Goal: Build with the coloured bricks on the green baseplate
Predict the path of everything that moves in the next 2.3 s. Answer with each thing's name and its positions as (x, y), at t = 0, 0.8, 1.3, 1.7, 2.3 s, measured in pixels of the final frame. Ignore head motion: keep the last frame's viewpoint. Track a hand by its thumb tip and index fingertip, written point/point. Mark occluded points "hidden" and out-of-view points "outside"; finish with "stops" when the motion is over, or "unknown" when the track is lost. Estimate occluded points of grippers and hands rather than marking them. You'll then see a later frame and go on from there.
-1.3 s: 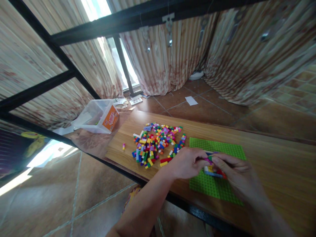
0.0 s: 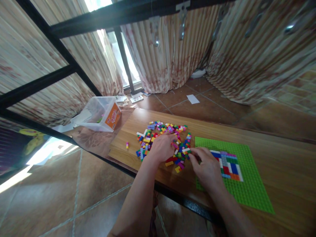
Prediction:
small white brick: hidden (187, 148) (195, 147) (193, 144) (191, 142)
left hand: (172, 146)/(178, 143) (184, 150)/(187, 151) (197, 150)/(197, 153) (195, 146)/(194, 150) (193, 144)/(192, 149)
right hand: (190, 154)/(188, 151) (189, 150)/(187, 148) (198, 148)/(195, 147) (199, 145)/(197, 145) (194, 147)/(193, 147)

